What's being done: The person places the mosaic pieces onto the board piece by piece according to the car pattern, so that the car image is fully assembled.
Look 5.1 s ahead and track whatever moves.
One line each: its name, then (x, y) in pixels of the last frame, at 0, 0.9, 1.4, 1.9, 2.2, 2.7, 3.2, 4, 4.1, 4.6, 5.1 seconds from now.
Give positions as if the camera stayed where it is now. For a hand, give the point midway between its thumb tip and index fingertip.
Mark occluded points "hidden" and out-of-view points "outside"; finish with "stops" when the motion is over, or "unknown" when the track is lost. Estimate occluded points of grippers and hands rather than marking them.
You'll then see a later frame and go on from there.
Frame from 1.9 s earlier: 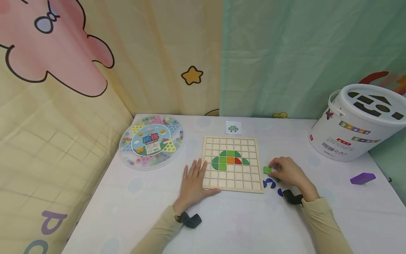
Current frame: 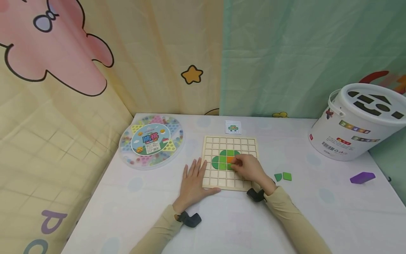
light green square tile: (287, 176) (287, 176) (287, 176) (287, 176) (287, 176) (287, 175) (289, 177) (260, 164) (252, 165) (239, 167) (238, 167)
right hand: (230, 167) (230, 167) (231, 168) (253, 167) (276, 169) (285, 177) (287, 178) (259, 166) (252, 166) (239, 168) (238, 167)

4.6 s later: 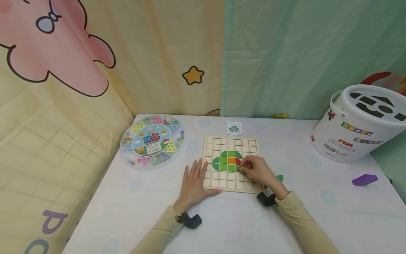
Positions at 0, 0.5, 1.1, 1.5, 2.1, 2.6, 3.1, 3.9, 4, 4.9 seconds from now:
dark green quarter-circle tile: (280, 178) (280, 178) (280, 178) (280, 178) (280, 178) (280, 177) (279, 177) (279, 177) (276, 175) (247, 169)
right hand: (240, 169) (239, 168) (240, 170) (241, 171) (269, 169) (278, 179) (278, 180) (279, 178) (275, 176) (248, 169)

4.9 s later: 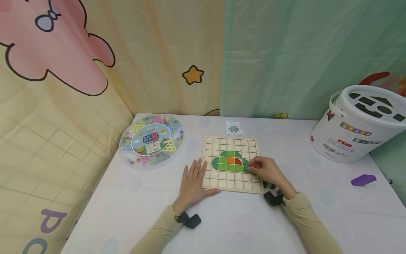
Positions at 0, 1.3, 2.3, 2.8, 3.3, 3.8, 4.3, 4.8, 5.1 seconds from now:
blue semicircle tile: (269, 181) (269, 181) (268, 177) (269, 176) (270, 176) (249, 171) (226, 173) (221, 174) (222, 173)
right hand: (247, 169) (257, 170) (270, 180) (269, 179) (269, 178) (249, 174) (225, 176) (220, 176) (220, 176)

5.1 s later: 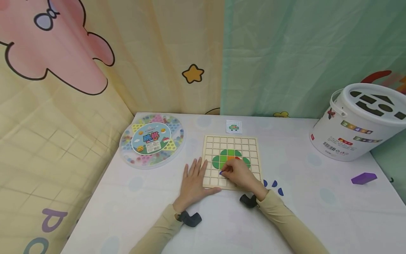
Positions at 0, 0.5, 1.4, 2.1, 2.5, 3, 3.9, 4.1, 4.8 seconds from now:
blue semicircle tile: (275, 183) (275, 183) hidden hidden (276, 182) (274, 181) (266, 176) (255, 175) (226, 175)
right hand: (221, 175) (221, 174) (237, 174) (268, 182) (269, 184) (273, 184) (264, 180) (253, 179) (226, 178)

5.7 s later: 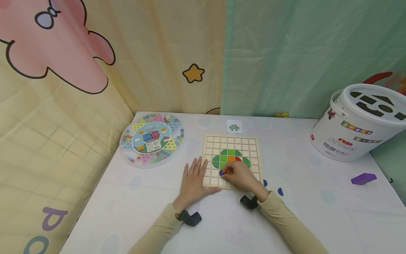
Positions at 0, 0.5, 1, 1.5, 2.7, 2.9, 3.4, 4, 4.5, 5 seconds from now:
blue semicircle tile: (265, 183) (265, 183) (265, 183) (265, 183) (265, 179) (268, 174) (268, 172) (270, 172) (270, 174) (269, 175)
right hand: (221, 177) (222, 177) (233, 177) (263, 172) (266, 181) (268, 178) (269, 174) (270, 176) stops

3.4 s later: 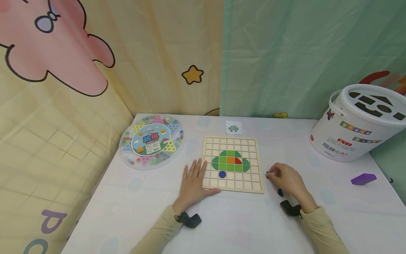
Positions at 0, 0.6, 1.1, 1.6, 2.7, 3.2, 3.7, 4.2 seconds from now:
blue semicircle tile: (268, 173) (270, 173) (270, 175) (269, 176) (238, 174) stops
right hand: (269, 175) (269, 176) (271, 178) (269, 178) (238, 176) (238, 177) (241, 177) (270, 184)

